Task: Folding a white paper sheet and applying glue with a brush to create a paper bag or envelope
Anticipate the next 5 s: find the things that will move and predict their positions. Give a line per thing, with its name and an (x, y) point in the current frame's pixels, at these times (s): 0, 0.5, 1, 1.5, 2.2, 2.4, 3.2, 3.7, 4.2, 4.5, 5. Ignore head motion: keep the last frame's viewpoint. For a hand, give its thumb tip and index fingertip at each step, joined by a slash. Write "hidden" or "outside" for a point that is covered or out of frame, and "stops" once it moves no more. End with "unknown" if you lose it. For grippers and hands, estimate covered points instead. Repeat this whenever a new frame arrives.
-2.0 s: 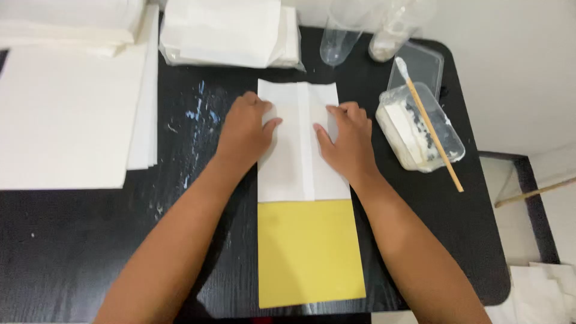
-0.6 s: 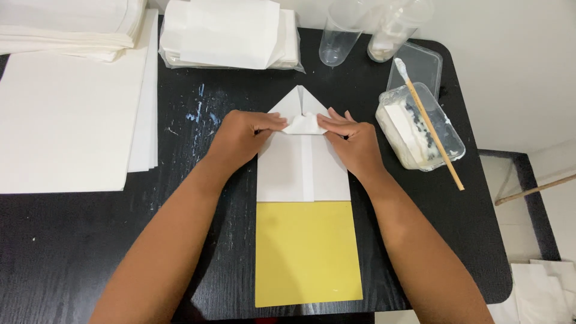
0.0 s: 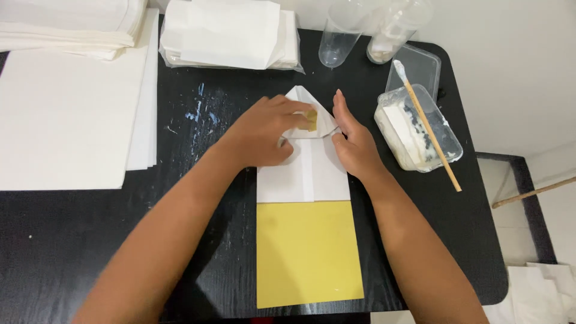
left hand: (288, 144)/(309, 130) (302, 135)/(298, 123) (327, 128)/(310, 125) (315, 136)/(310, 135) (298, 167)/(296, 125) (300, 169)/(299, 134) (303, 155)/(311, 145) (304, 166)/(302, 143) (297, 179)/(306, 159) (292, 179)/(300, 164) (299, 153)/(294, 108)
right hand: (338, 137)/(339, 92) (338, 136)/(342, 91) (339, 132)/(345, 92) (335, 117)/(342, 92) (320, 126)/(314, 107) (323, 130)/(312, 110) (327, 129)/(315, 106) (321, 128)/(313, 108) (308, 141)/(306, 112) (302, 156)/(305, 114) (299, 159)/(308, 111)

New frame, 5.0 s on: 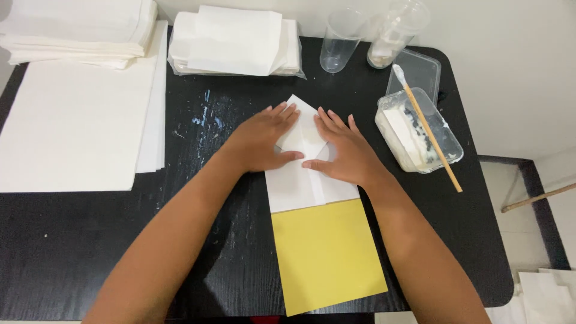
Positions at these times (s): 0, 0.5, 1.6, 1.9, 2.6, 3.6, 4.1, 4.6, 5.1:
white paper sleeve around yellow card: (315, 192) (316, 193) (295, 190) stops
left hand: (304, 157)/(298, 114) (313, 164)/(307, 102) (289, 150)/(280, 113) (284, 144)/(279, 116) (306, 138)/(300, 109) (311, 141)/(308, 100) (305, 175)/(304, 126) (312, 151)/(312, 102) (304, 163)/(298, 113)
right hand: (304, 163)/(312, 117) (312, 147)/(321, 114) (309, 145)/(316, 119) (316, 137)/(316, 118) (312, 154)/(319, 118) (313, 151)/(318, 119) (318, 140)/(320, 112) (311, 153)/(318, 117) (309, 151)/(301, 133)

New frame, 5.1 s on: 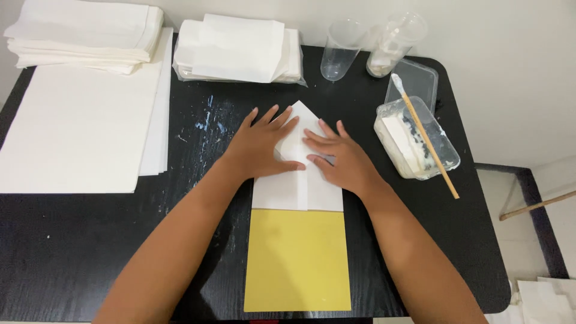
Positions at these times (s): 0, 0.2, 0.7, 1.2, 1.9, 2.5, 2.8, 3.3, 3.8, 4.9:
white paper sleeve around yellow card: (298, 197) (298, 197) (297, 196) (297, 198) (301, 203) (301, 203) (299, 204) (299, 198) (298, 198) (302, 217)
left hand: (303, 168)/(298, 120) (296, 171)/(295, 133) (277, 151)/(289, 138) (287, 160)/(289, 146) (291, 153)/(293, 144) (295, 150)/(300, 141) (292, 149)/(293, 126) (293, 139)/(270, 101) (288, 145)/(275, 118) (289, 143)/(282, 136)
right hand: (309, 156)/(300, 139) (302, 170)/(297, 143) (305, 165)/(299, 155) (303, 163)/(299, 163) (307, 142)/(302, 137) (330, 130)/(328, 123) (320, 144)/(333, 133) (310, 145)/(334, 112) (319, 144)/(335, 102) (303, 158)/(314, 116)

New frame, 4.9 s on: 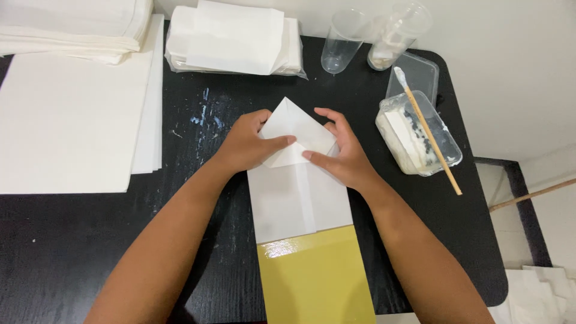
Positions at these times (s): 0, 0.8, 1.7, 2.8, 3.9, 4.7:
white paper sleeve around yellow card: (303, 216) (315, 217) (322, 221) (316, 214) (305, 214) (302, 222)
left hand: (290, 139)/(282, 132) (295, 146)/(291, 130) (289, 134)/(291, 130) (303, 122)/(310, 115) (289, 125)/(292, 119) (298, 129)/(298, 127)
right hand: (305, 155)/(315, 111) (304, 153)/(313, 114) (303, 157)/(316, 107) (308, 143)/(328, 101) (305, 130)/(318, 126) (292, 141)/(307, 130)

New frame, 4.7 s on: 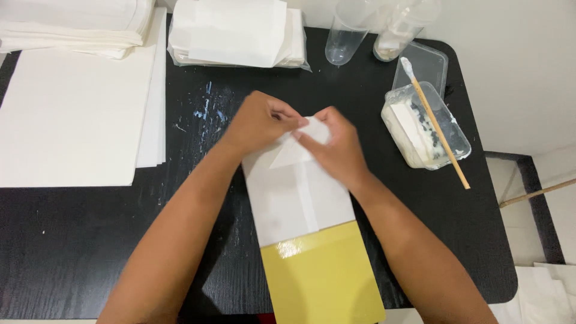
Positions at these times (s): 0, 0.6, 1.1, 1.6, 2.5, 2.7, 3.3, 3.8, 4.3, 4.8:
white paper sleeve around yellow card: (306, 216) (307, 201) (307, 202) (306, 204) (307, 192) stops
long wooden glue brush: (435, 123) (435, 123) (435, 123) (435, 123) (435, 123) (435, 123) (435, 123) (444, 126) (496, 104) (547, 94)
left hand: (302, 122)/(302, 120) (311, 127)/(302, 114) (307, 128)/(300, 117) (311, 135)/(302, 112) (304, 139)/(307, 138) (302, 143)/(305, 141) (304, 148)/(311, 141) (307, 148)/(310, 140) (313, 148)/(313, 139) (310, 153)/(312, 138)
right hand: (296, 134)/(312, 123) (332, 109)/(337, 112) (318, 119)/(333, 117) (318, 121)/(334, 115) (339, 124)/(320, 116) (338, 127)/(322, 108) (351, 113)/(358, 90) (434, 126)/(427, 127) (488, 117)/(473, 89) (520, 93)/(500, 95)

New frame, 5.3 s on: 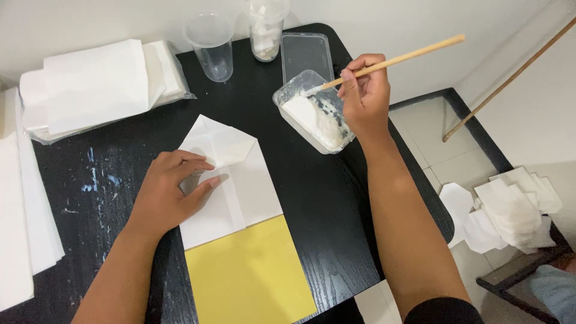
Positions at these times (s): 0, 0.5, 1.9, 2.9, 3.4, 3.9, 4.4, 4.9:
long wooden glue brush: (385, 65) (385, 60) (404, 65) (308, 94) (294, 112) (285, 119) (285, 115) (287, 114)
left hand: (216, 182)/(213, 167) (217, 181)/(212, 167) (215, 179)/(212, 164) (218, 191)/(214, 173) (215, 187)/(195, 145) stops
right hand: (346, 69)/(352, 69) (348, 67)/(353, 67) (413, 52)/(405, 57) (271, 111)/(284, 91) (253, 133)/(262, 109) (238, 142)/(245, 117) (235, 140)/(244, 118) (239, 144)/(245, 123)

